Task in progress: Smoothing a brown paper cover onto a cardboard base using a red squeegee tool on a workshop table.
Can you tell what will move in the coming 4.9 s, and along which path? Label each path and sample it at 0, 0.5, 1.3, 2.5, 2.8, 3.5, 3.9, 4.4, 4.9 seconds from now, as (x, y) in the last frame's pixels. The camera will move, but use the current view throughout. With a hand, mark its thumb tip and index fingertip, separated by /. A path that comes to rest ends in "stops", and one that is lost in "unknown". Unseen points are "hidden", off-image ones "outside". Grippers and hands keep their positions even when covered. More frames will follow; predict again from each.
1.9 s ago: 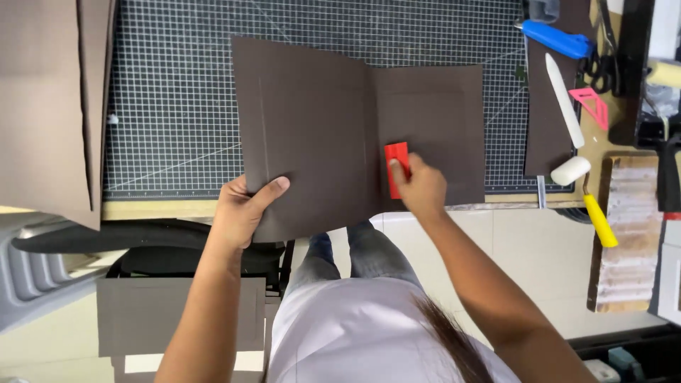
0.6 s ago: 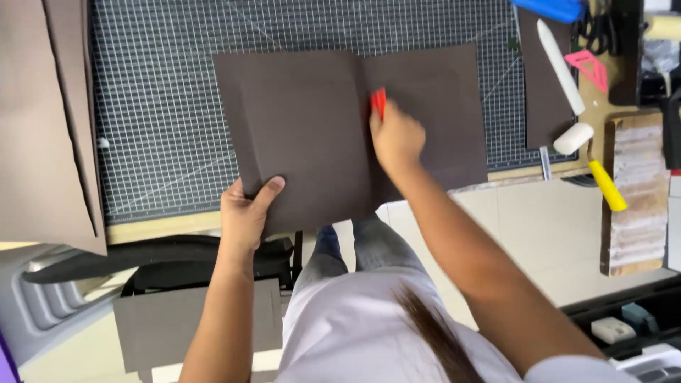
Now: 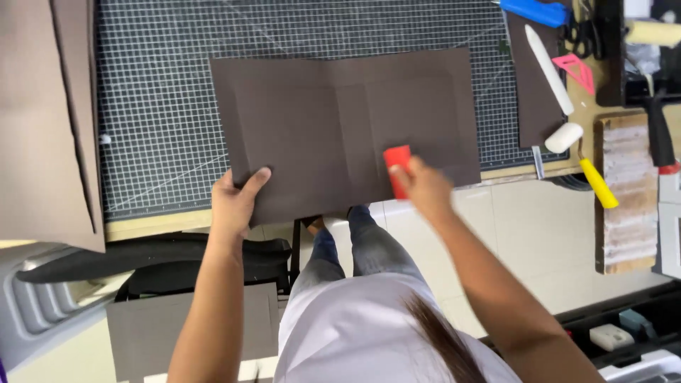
brown paper-covered cardboard cover: (349, 132) (349, 99) stops
red squeegee: (398, 170) (376, 145) (370, 136) (375, 125) (367, 52) (377, 133) (373, 139) (362, 142) (402, 118)
left hand: (274, 166)/(265, 166) (361, 202)/(366, 175) (376, 217)/(379, 184) (397, 193)/(384, 162) (397, 191)/(383, 161) (396, 192)/(383, 162) (394, 190)/(385, 161) (369, 189)/(362, 167) (380, 131)/(360, 100)
right hand: (395, 167)/(411, 175) (381, 152)/(379, 124) (377, 140)/(375, 123) (390, 125)/(371, 113) (379, 55)/(368, 30) (386, 135)/(370, 121) (379, 144)/(366, 127) (373, 148)/(359, 133) (409, 123)/(400, 102)

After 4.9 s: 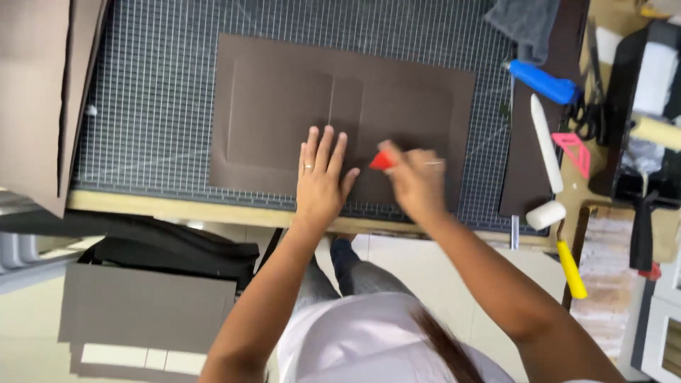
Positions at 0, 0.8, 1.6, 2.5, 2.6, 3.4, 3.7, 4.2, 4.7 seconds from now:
red squeegee: (382, 162) (366, 73) (322, 65) (425, 63) (436, 83) (405, 169) (408, 91) (381, 97) (361, 166)
left hand: (357, 168)/(343, 135) (358, 167)/(337, 128) (357, 165)/(338, 127) (363, 166)/(342, 129) (368, 160)/(346, 124) (409, 229)/(407, 187) (400, 237)/(397, 197) (401, 236)/(396, 196) (402, 236)/(392, 201)
right hand: (388, 167)/(383, 146) (372, 83)/(364, 57) (329, 75)/(317, 51) (427, 72)/(431, 45) (440, 91)/(445, 62) (411, 176)/(403, 158) (414, 101)/(416, 76) (387, 109)/(388, 82) (367, 178)/(359, 156)

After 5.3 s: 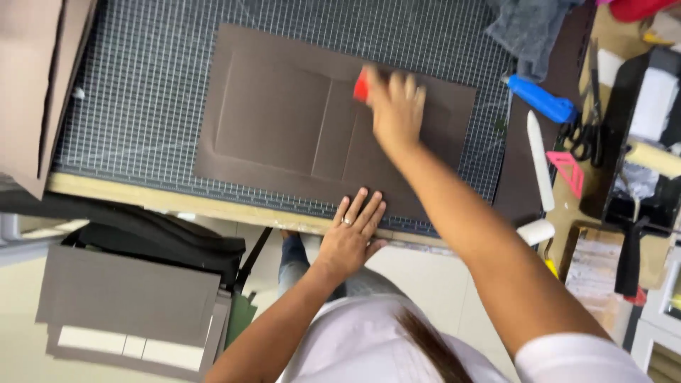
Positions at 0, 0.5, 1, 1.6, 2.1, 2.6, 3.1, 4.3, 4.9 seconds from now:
brown paper-covered cardboard cover: (335, 127) (335, 127) (335, 127) (343, 65) (344, 56) (331, 101) (324, 128) (326, 129) (320, 137)
red squeegee: (363, 86) (381, 107) (406, 95) (409, 116) (440, 58) (416, 120) (428, 147) (423, 146) (234, 23)
left hand: (387, 242)/(385, 203) (386, 246)/(383, 205) (387, 247)/(385, 205) (390, 243)/(386, 204) (405, 173)/(407, 140) (370, 231)/(371, 192) (408, 201)/(400, 161) (405, 200)/(395, 161) (400, 201)/(389, 167)
right hand: (374, 95)/(370, 66) (388, 118)/(392, 89) (415, 105)/(420, 79) (412, 126)/(416, 100) (427, 71)/(461, 19) (406, 125)/(422, 93) (439, 143)/(422, 126) (428, 150)/(412, 138) (228, 25)/(202, 7)

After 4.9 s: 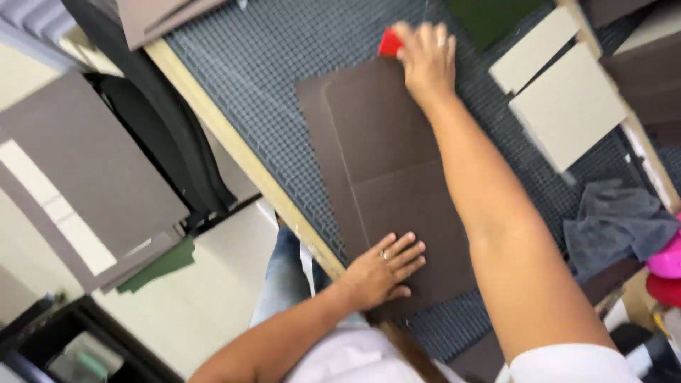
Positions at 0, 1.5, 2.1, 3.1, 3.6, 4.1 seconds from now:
brown paper-covered cardboard cover: (392, 191) (399, 201) (315, 259) outside (17, 196) (17, 196)
red squeegee: (392, 44) (514, 250) (466, 211) stops
left hand: (410, 292)/(423, 260) (340, 292)/(332, 278) (303, 288)/(295, 273) (32, 200)/(40, 205) outside outside
right hand: (401, 54)/(398, 26) (512, 245)/(531, 227) (362, 292)/(385, 270) outside unknown

